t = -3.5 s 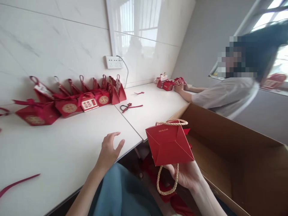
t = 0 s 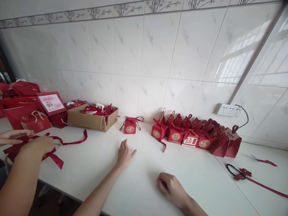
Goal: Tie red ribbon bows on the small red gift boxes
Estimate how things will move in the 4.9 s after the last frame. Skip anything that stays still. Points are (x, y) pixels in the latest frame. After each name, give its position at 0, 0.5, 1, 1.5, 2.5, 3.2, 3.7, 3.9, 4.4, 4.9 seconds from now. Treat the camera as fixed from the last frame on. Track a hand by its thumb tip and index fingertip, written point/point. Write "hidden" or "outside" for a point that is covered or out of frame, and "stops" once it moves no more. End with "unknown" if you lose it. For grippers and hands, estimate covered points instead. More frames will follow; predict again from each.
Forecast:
red gift box with red cord handles: (130, 126) (130, 124) (140, 146) (164, 200) (171, 215) outside outside outside outside outside
left hand: (134, 149)/(127, 140) (136, 129)/(123, 126) unknown
right hand: (159, 182)/(159, 189) (156, 180)/(156, 186) (165, 164)/(163, 172) (186, 167)/(177, 171) (180, 188)/(189, 209) outside outside outside outside outside

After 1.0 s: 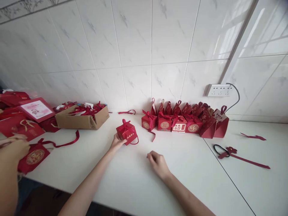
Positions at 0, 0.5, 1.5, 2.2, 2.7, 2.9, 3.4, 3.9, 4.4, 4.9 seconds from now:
red gift box with red cord handles: (127, 141) (144, 188) (142, 202) (138, 205) (142, 204) (141, 204) (145, 205) (143, 207) (143, 206) (143, 205)
right hand: (149, 154)/(148, 162) (162, 157)/(157, 161) (155, 176)/(163, 193) outside outside outside (155, 209)/outside outside outside outside

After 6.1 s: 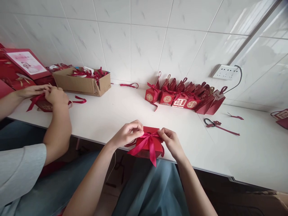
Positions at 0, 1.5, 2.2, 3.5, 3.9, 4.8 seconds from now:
red gift box with red cord handles: (149, 143) (149, 144) (149, 144) (213, 146) (286, 175) outside
left hand: (143, 132)/(139, 137) (138, 134)/(133, 144) (136, 132)/(134, 142) (161, 137)/(162, 136) (190, 153)/(189, 144) (193, 156)/(189, 143)
right hand: (158, 129)/(162, 139) (160, 132)/(164, 144) (171, 152)/(164, 130) (206, 164)/(255, 149) outside/(285, 166) outside

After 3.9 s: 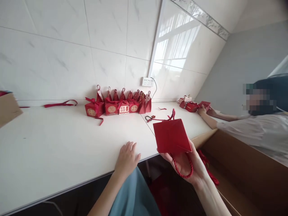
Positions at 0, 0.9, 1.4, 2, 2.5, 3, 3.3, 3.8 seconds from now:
red gift box with red cord handles: (172, 137) (230, 170) hidden hidden hidden hidden hidden hidden
red gift box with gold emblem and bow: (94, 109) (94, 109) (94, 109) (94, 109) (94, 109) (94, 109) (92, 109) (100, 111)
short red ribbon scrap: (102, 120) (102, 120) (102, 120) (102, 120) (101, 122) (124, 121) (131, 119) (131, 119)
left hand: (138, 153)/(137, 145) (140, 154)/(136, 144) (140, 157)/(137, 147) (123, 159)/(123, 147) (89, 130)/(85, 126) (88, 131)/(88, 126) stops
right hand: (183, 135)/(170, 133) (225, 174)/(239, 169) unknown

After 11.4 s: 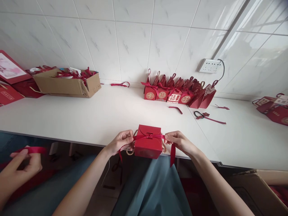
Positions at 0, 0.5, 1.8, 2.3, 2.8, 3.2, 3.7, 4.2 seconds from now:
red gift box with gold cord handles: (148, 142) (147, 150) (144, 150) (142, 148) (140, 151) (142, 148) stops
left hand: (135, 138)/(128, 142) (135, 143)/(130, 148) (141, 128)/(138, 134) (140, 128)/(138, 132) (140, 130)/(140, 131) (139, 129)/(137, 132) (135, 139)/(134, 134) (137, 142)/(136, 146)
right hand: (164, 136)/(166, 145) (150, 132)/(150, 141) (147, 130)/(146, 138) (147, 136)/(150, 143) (145, 135)/(145, 134) (143, 135)/(142, 134) stops

